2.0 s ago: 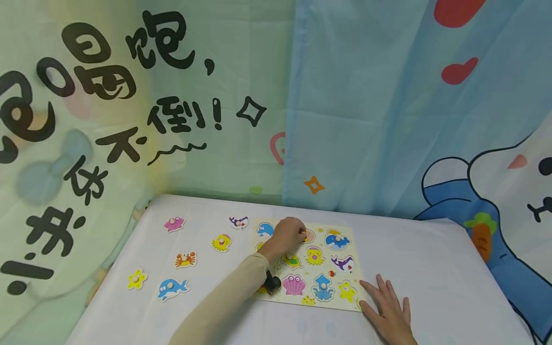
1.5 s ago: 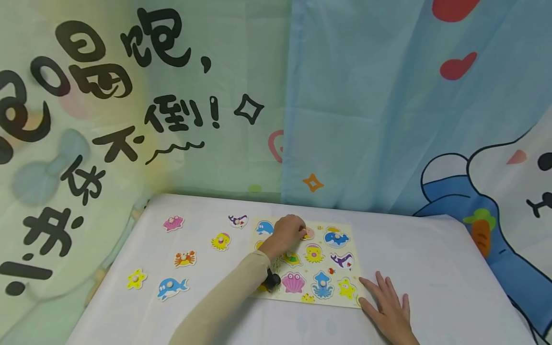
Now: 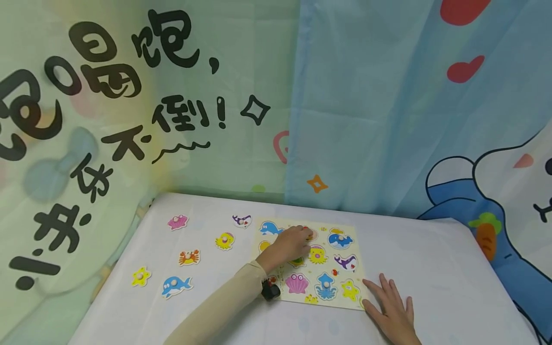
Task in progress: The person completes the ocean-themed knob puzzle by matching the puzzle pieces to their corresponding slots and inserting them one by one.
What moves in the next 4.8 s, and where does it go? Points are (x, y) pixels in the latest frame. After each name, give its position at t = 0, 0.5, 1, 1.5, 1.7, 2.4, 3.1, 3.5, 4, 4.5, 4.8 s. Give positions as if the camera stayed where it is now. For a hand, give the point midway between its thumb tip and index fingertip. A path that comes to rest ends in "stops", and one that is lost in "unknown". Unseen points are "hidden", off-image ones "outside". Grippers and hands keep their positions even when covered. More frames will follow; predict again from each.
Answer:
blue dolphin puzzle piece: (176, 286) (176, 286) (176, 286) (176, 286) (176, 286) (181, 283) (249, 248) (273, 232) stops
left hand: (321, 238) (299, 228) (244, 217) (209, 249) (197, 271) (197, 276) (262, 240) (283, 226) (286, 225) (287, 227) (282, 221)

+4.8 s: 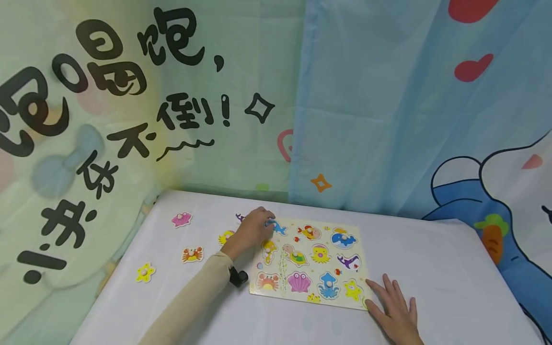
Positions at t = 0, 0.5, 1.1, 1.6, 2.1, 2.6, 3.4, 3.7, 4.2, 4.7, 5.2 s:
purple whale puzzle piece: (241, 218) (246, 217) (256, 212) (314, 237) (351, 261) (352, 261) (353, 263) (353, 263) (349, 262) stops
left hand: (285, 220) (260, 216) (271, 213) (325, 236) (361, 260) (364, 262) (363, 264) (364, 263) (360, 250) (316, 217) (234, 205)

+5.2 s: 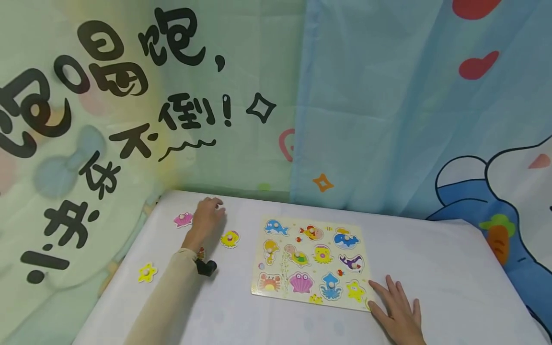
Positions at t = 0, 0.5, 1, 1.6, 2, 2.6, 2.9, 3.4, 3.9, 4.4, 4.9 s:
pink shell puzzle piece: (183, 220) (185, 218) (204, 201) (251, 226) (289, 261) (304, 283) stops
left hand: (236, 205) (200, 214) (219, 199) (265, 222) (302, 256) (317, 277) (316, 277) (315, 279) (300, 257) (213, 244) (167, 265)

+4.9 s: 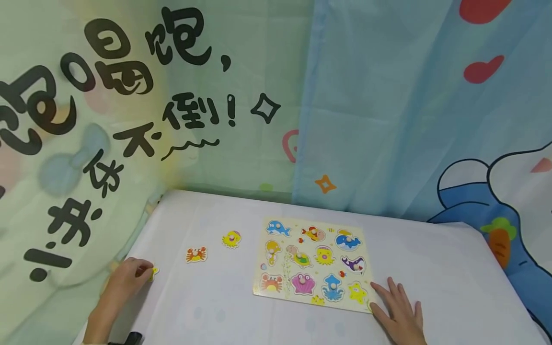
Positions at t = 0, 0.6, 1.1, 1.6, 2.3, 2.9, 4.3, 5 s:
yellow starfish puzzle piece: (152, 272) (150, 273) (154, 269) (188, 264) (286, 280) (334, 290) (361, 296) (362, 297)
left hand: (169, 265) (166, 269) (169, 265) (202, 262) (298, 272) (341, 282) (366, 290) (377, 278)

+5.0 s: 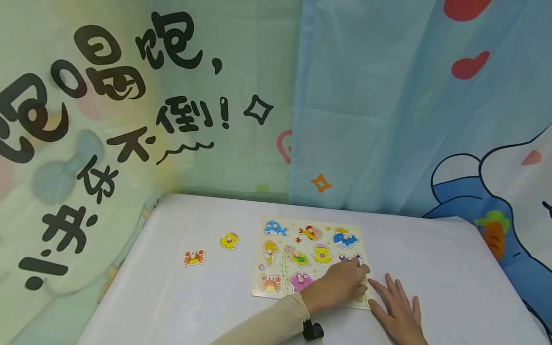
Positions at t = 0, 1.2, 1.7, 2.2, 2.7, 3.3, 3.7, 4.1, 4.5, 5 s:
yellow octopus puzzle piece: (229, 241) hidden (232, 239) (232, 240) (232, 239) (231, 240) (232, 240) (233, 239) (260, 239) (314, 253)
left hand: (375, 275) (262, 225) (245, 238) (245, 238) (246, 238) (246, 238) (245, 237) (245, 235) (272, 234) (323, 251)

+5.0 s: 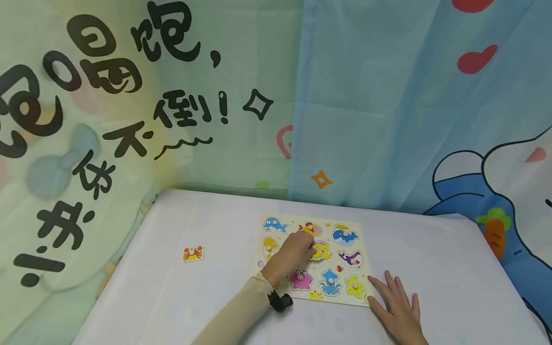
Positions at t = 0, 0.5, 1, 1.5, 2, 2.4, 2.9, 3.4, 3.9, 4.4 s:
yellow octopus puzzle piece: (314, 250) (325, 251) stops
orange crab puzzle piece: (192, 254) (192, 254) (192, 254) (192, 254) (192, 254) (199, 253) (196, 255) (195, 255) (234, 266) (271, 278)
left hand: (323, 248) (333, 249) (335, 248) (335, 242) (267, 224) (220, 246) (210, 254) (209, 252) (246, 263) (283, 274)

